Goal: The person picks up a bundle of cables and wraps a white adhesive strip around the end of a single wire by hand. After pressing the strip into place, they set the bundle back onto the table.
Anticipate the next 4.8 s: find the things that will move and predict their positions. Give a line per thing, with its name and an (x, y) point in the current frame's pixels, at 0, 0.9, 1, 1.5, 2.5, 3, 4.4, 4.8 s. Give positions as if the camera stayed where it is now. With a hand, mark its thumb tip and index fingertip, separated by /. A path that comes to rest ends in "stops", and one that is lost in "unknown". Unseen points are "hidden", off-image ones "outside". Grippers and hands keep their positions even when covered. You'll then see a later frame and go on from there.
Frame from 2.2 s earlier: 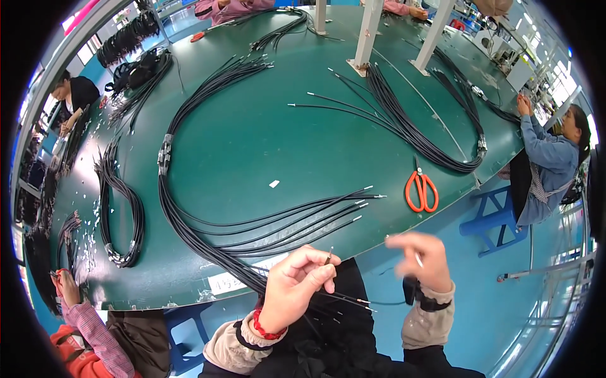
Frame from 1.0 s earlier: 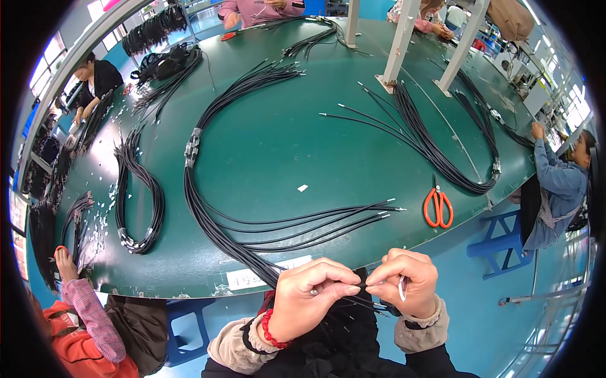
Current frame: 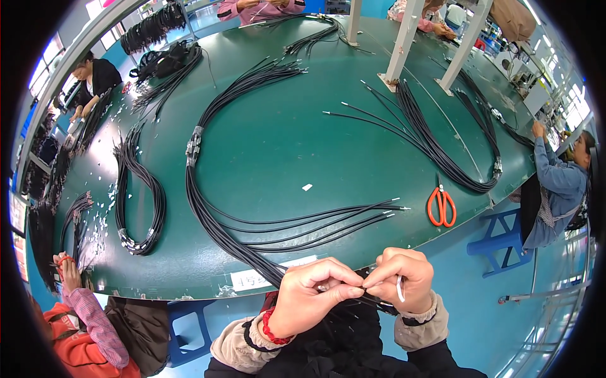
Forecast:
long bundle of black cables: (195, 198) (198, 199) (199, 197) (206, 189) (206, 193) (205, 194) (210, 194) (214, 194)
white adhesive strip: (400, 288) (397, 280) (393, 281) (400, 263) (390, 280) (386, 292) (390, 296) (404, 298)
left hand: (357, 290)/(355, 284) (365, 279)/(358, 269) (362, 276)/(358, 267) (365, 269)/(362, 259) (371, 274)/(370, 264) (371, 268)/(369, 262) (380, 277)/(387, 271) (387, 275)/(394, 268)
right hand: (361, 291)/(368, 283) (384, 294)/(382, 260) (385, 288)/(385, 260) (392, 269)/(390, 254) (379, 285)/(399, 278) (373, 281)/(391, 271) (391, 277)/(397, 267) (396, 276)/(408, 271)

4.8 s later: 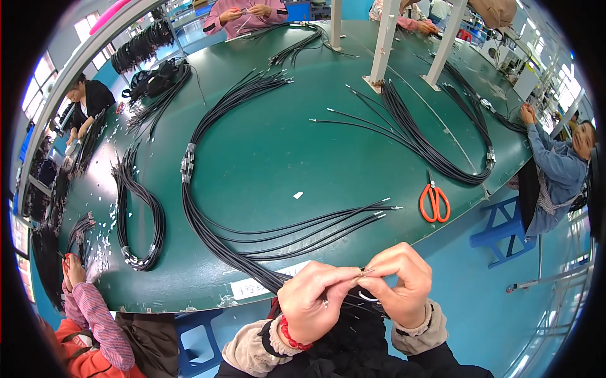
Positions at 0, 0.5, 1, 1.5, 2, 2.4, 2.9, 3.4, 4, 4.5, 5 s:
long bundle of black cables: (192, 213) (184, 210) (341, 168) hidden hidden hidden (199, 196) (175, 202) (182, 212) (189, 212) (184, 218)
white adhesive strip: (366, 298) (363, 290) (479, 256) hidden hidden hidden (403, 256) (390, 270) (390, 275) (388, 274) (377, 278)
left hand: (351, 277)/(353, 270) (349, 282)/(346, 276) (444, 257)/(452, 249) (529, 281)/(535, 281) (533, 273)/(536, 272) (537, 304)/(540, 300) (362, 257)/(358, 253) (344, 273)/(341, 267) (354, 285)/(351, 276) (347, 278)/(344, 272) (344, 285)/(339, 277)
right hand: (358, 278)/(369, 273) (355, 275)/(364, 267) (462, 253)/(470, 243) (555, 276)/(556, 270) (572, 270)/(570, 266) unknown

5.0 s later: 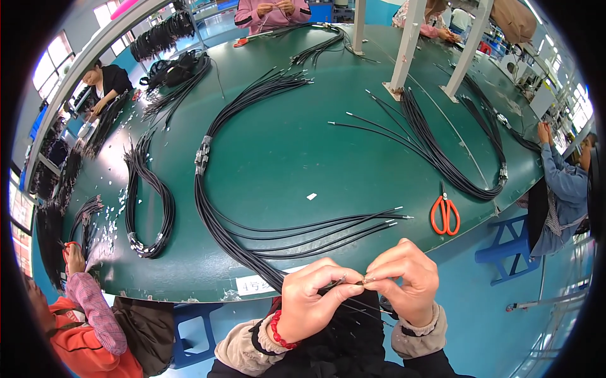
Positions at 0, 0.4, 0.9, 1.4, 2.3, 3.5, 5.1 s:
long bundle of black cables: (204, 208) (198, 209) (177, 211) (169, 217) (179, 221) (175, 222) (169, 231)
white adhesive strip: (392, 283) (370, 288) (395, 287) (375, 300) (382, 320) (353, 301) (349, 330)
left hand: (358, 287)/(355, 279) (359, 295)/(358, 287) (343, 285)/(348, 277) (325, 299)/(335, 293) (342, 304)/(344, 294) (321, 298)/(321, 287) (333, 314)/(322, 308)
right hand: (361, 283)/(374, 276) (359, 293)/(367, 283) (358, 298)/(364, 287) (351, 301)/(353, 294) (339, 308)/(350, 295) (344, 314)/(356, 300) (340, 312)/(351, 306)

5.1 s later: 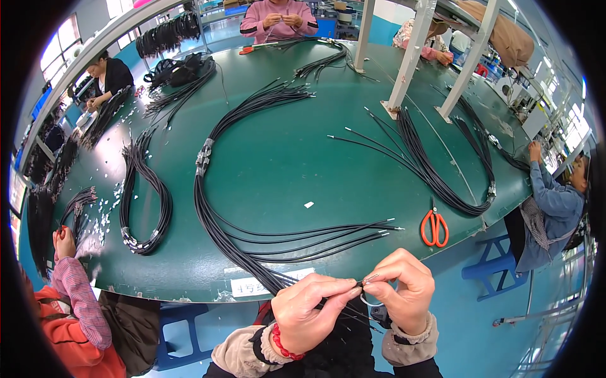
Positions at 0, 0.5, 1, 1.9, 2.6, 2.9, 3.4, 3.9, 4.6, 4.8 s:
long bundle of black cables: (203, 209) (208, 208) (206, 210) (218, 211) (223, 213) (216, 214) (214, 215) (216, 217) (210, 219) (209, 219)
white adhesive strip: (369, 301) (375, 301) (376, 299) (368, 281) (394, 279) (387, 284) (389, 285) (384, 286) (386, 284) (389, 289)
left hand: (353, 290)/(347, 281) (363, 291)/(360, 285) (362, 288)/(357, 282) (355, 277)/(354, 269) (362, 284)/(359, 277) (356, 286)/(354, 278) (354, 288)/(353, 281) (354, 282)/(350, 276) (353, 295)/(352, 287) (352, 293)/(352, 284)
right hand: (361, 285)/(370, 280) (372, 280)/(377, 272) (377, 280)/(378, 276) (367, 272)/(370, 267) (367, 282)/(374, 275) (357, 286)/(369, 278) (360, 288)/(374, 281) (357, 283)/(364, 277) (353, 292)/(362, 286) (355, 291)/(362, 286)

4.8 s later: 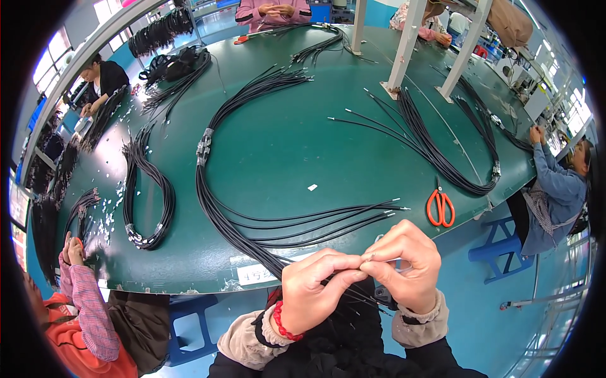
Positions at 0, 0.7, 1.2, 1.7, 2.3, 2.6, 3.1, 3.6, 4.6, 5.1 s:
long bundle of black cables: (205, 199) (206, 201) (210, 200) (210, 204) (206, 202) (204, 199) (212, 205) (223, 206) (319, 184) (320, 180)
white adhesive strip: (398, 266) (403, 268) (384, 287) (408, 274) (399, 245) (382, 262) (402, 222) (381, 293) (437, 281) (485, 270)
left hand: (359, 271)/(358, 262) (363, 275)/(364, 268) (369, 297)/(371, 291) (371, 286)/(370, 280) (367, 280)/(367, 274) (367, 276)/(367, 269) (369, 289)/(369, 284) (373, 303)/(371, 299) (411, 260)/(415, 245) (432, 208)/(435, 193)
right hand: (362, 269)/(368, 263) (370, 265)/(378, 261) (376, 291)/(376, 280) (376, 286)/(386, 276) (372, 281)/(386, 271) (369, 275)/(386, 267) (370, 282)/(381, 270) (376, 291)/(378, 287) (424, 289)/(431, 274) (469, 281)/(469, 264)

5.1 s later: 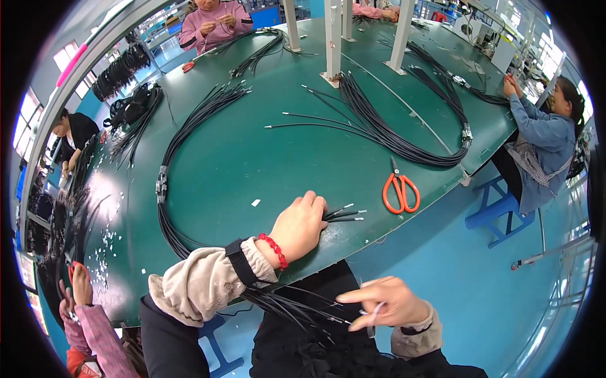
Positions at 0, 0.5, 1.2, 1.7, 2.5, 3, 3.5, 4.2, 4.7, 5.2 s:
long bundle of black cables: (169, 230) (97, 234) (52, 238) (60, 212) (79, 187) (72, 188) (73, 189) (81, 182) (91, 182) (90, 178)
white adhesive strip: (377, 310) (328, 271) (107, 282) (125, 236) (173, 202) (135, 189) (129, 202) (134, 199) (159, 203) (152, 186)
left hand: (321, 225)/(321, 206) (257, 239)/(252, 230) (104, 263)/(104, 248) (121, 222)/(123, 207) (157, 192)/(153, 186) (127, 200)/(125, 195) (124, 207)/(120, 202) (136, 202)/(124, 194) (151, 203)/(137, 195) (148, 197)/(140, 192)
right hand: (349, 324)/(341, 305) (293, 254)/(296, 236) (98, 259)/(98, 237) (122, 213)/(119, 199) (159, 189)/(163, 174) (120, 186)/(135, 174) (119, 208)/(122, 191) (129, 189)/(133, 180) (150, 199)/(149, 181) (141, 185)/(144, 178)

